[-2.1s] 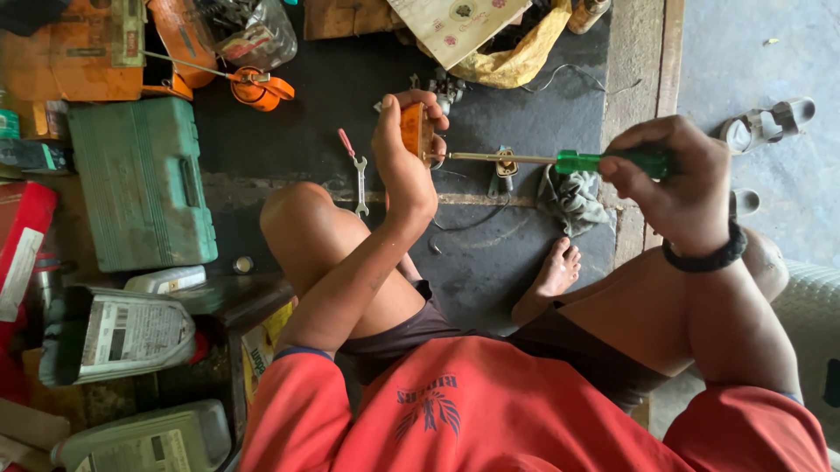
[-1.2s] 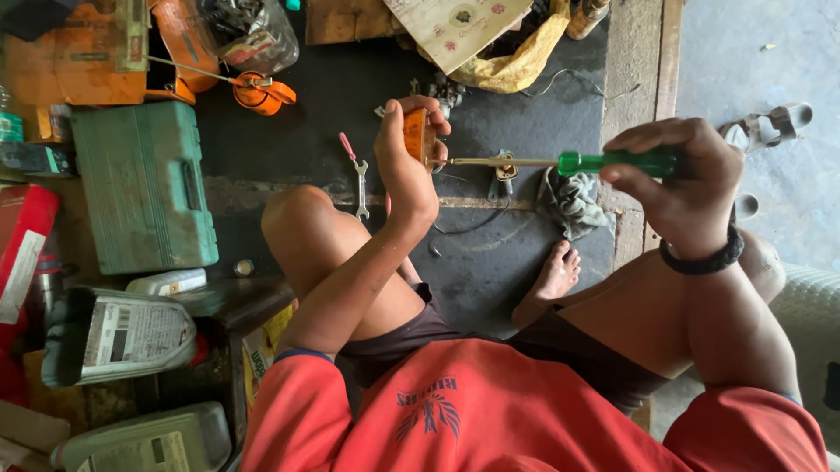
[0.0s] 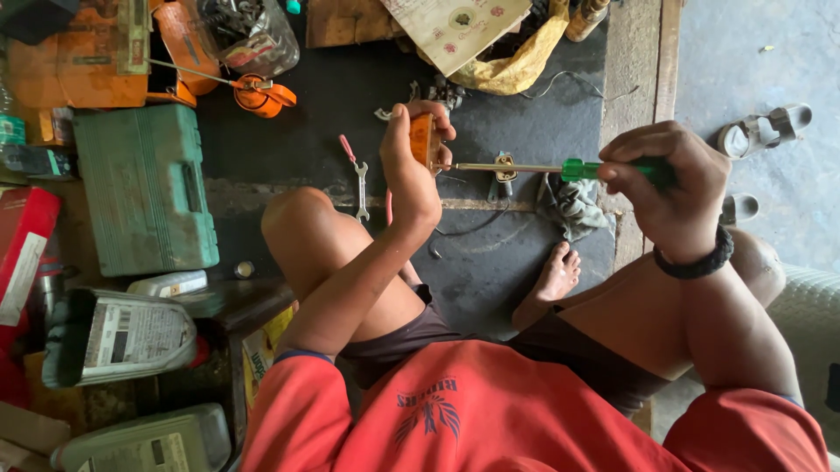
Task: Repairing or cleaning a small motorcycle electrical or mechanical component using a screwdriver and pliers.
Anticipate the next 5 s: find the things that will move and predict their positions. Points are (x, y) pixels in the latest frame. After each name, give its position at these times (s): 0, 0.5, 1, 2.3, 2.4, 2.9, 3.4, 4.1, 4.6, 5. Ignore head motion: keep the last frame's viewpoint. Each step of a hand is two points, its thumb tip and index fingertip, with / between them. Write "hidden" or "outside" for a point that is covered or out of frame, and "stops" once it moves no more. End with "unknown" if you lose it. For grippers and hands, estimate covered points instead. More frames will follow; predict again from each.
right hand: (600, 166)/(622, 157) (618, 155)/(612, 151) (592, 175)/(602, 164) (572, 192)/(588, 173) (569, 191)/(583, 172) (587, 187)/(594, 165) (643, 131)/(600, 161) (613, 156)/(613, 150) (615, 162)/(618, 150) (615, 157)/(620, 154)

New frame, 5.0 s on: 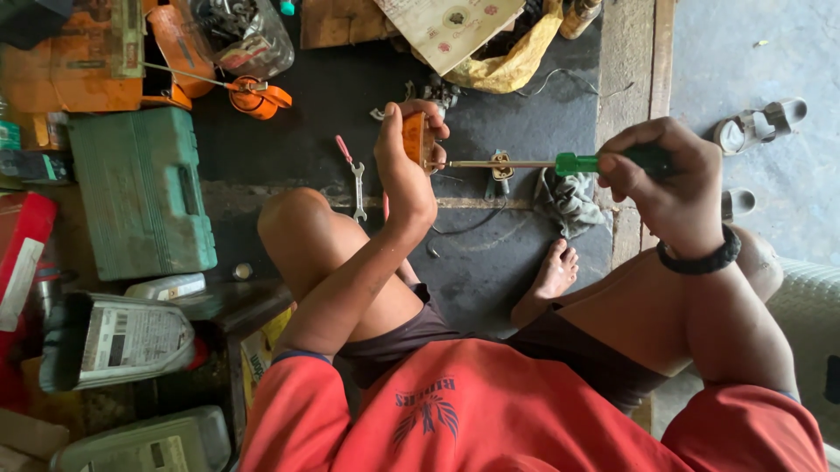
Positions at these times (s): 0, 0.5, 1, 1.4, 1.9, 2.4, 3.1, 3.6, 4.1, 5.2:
green-handled screwdriver: (559, 164) (555, 167) (550, 172) (552, 172) (552, 169) (551, 169) (552, 172) (550, 177) (552, 169) (576, 188)
orange indicator lens: (416, 140) (415, 143) (413, 140) (413, 142) (413, 142) (413, 141) (415, 144) (414, 143) (413, 142) (433, 166)
left hand: (388, 107)/(429, 112) (385, 111)/(426, 114) (384, 108)/(423, 113) (384, 109)/(423, 113) (383, 109)/(424, 113) (382, 107)/(423, 113) (387, 111)/(427, 115) (384, 111)/(424, 115) (383, 109)/(420, 113) (408, 139)/(438, 134)
right hand: (612, 157)/(617, 154) (642, 130)/(606, 161) (599, 181)/(604, 168) (595, 186)/(603, 160) (585, 185)/(605, 157) (579, 189)/(599, 158) (592, 166)/(599, 150) (575, 194)/(598, 167) (576, 194)/(613, 146) (605, 204)/(625, 184)

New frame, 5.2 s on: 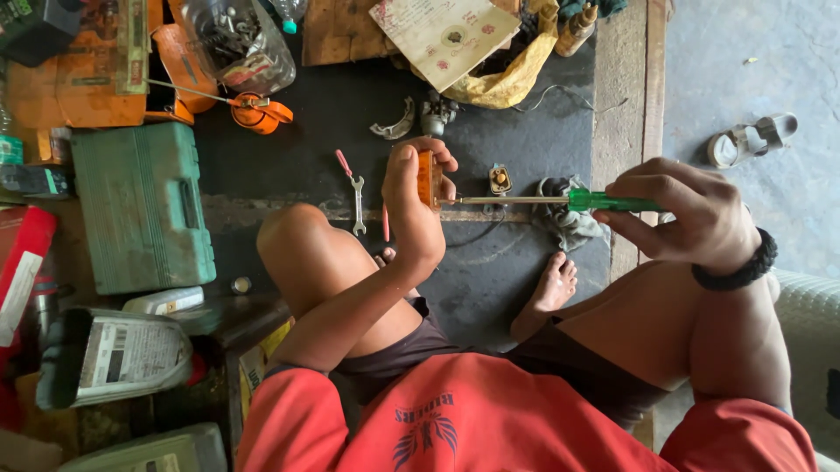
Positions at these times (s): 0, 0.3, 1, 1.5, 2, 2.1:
green-handled screwdriver: (570, 199) (570, 201) (559, 199) (559, 205) (576, 186) (589, 164)
orange indicator lens: (429, 178) (428, 178) (423, 174) (426, 175) (415, 163) (423, 165)
left hand: (405, 151)/(434, 147) (405, 151)/(434, 146) (398, 145)/(429, 146) (401, 144)/(432, 146) (388, 134)/(422, 133) (402, 135)/(434, 133)
right hand: (598, 215)/(617, 196) (596, 212)/(617, 192) (584, 219)/(590, 196) (581, 223)/(583, 198) (594, 200)/(606, 177) (596, 182)/(613, 161)

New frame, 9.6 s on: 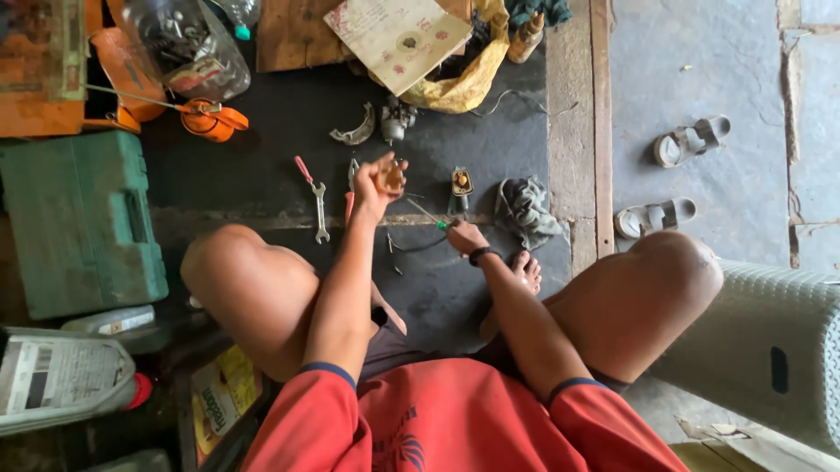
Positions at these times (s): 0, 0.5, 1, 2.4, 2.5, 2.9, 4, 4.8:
green-handled screwdriver: (438, 223) (374, 341) (543, 318) (550, 315) (549, 316) (549, 316) (551, 322) (547, 334)
orange indicator lens: (390, 178) (336, 242) (440, 268) (429, 287) (429, 287) (428, 286) (423, 274) (432, 295)
left hand: (380, 163)/(393, 155) (358, 162)/(375, 147) (434, 215)/(457, 220) (428, 249)/(445, 243) (428, 249)/(445, 243) (427, 247)/(442, 241) (440, 263)/(453, 249) (432, 252)/(455, 258)
right hand: (448, 229)/(452, 228) (482, 199)/(508, 192) (578, 304)/(598, 287) (571, 304)/(593, 285) (570, 304)/(593, 285) (569, 303)/(591, 286) (593, 278)/(577, 282) (616, 266)/(577, 270)

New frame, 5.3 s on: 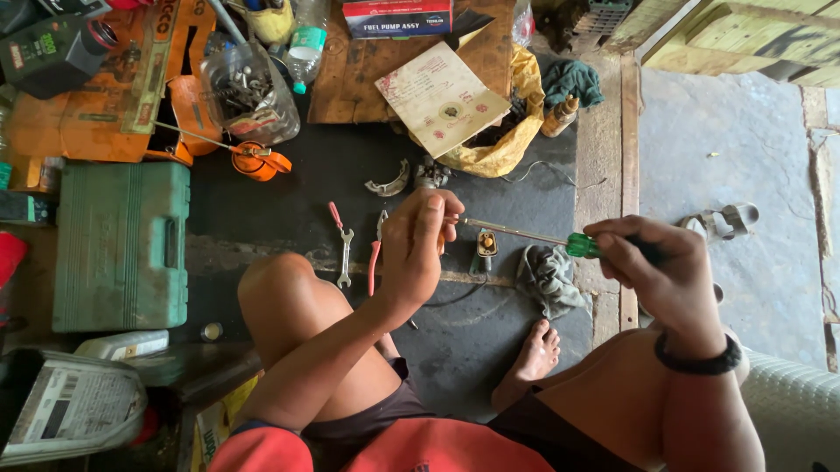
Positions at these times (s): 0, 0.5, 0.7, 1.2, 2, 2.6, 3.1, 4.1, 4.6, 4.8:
green-handled screwdriver: (570, 244) (579, 232) (563, 225) (564, 217) (562, 221) (557, 216) (556, 209) (574, 123) (572, 203) (576, 198)
orange indicator lens: (440, 239) (443, 235) (434, 227) (435, 225) (432, 226) (428, 225) (427, 224) (433, 133) (437, 209) (438, 210)
left hand: (435, 199)/(459, 213) (432, 195)/(458, 203) (422, 187)/(451, 187) (427, 181)/(454, 184) (428, 183)/(453, 186) (422, 180)/(450, 185) (420, 179)/(449, 184) (422, 81)/(455, 98) (431, 160)/(459, 166) (431, 158)/(461, 166)
right hand: (610, 240)/(595, 232) (661, 216)/(641, 217) (637, 212)/(612, 221) (636, 208)/(611, 213) (623, 219)/(610, 215) (630, 211)/(605, 213) (610, 220)/(613, 209) (605, 147)/(634, 125) (595, 224)/(619, 200) (608, 215)/(624, 195)

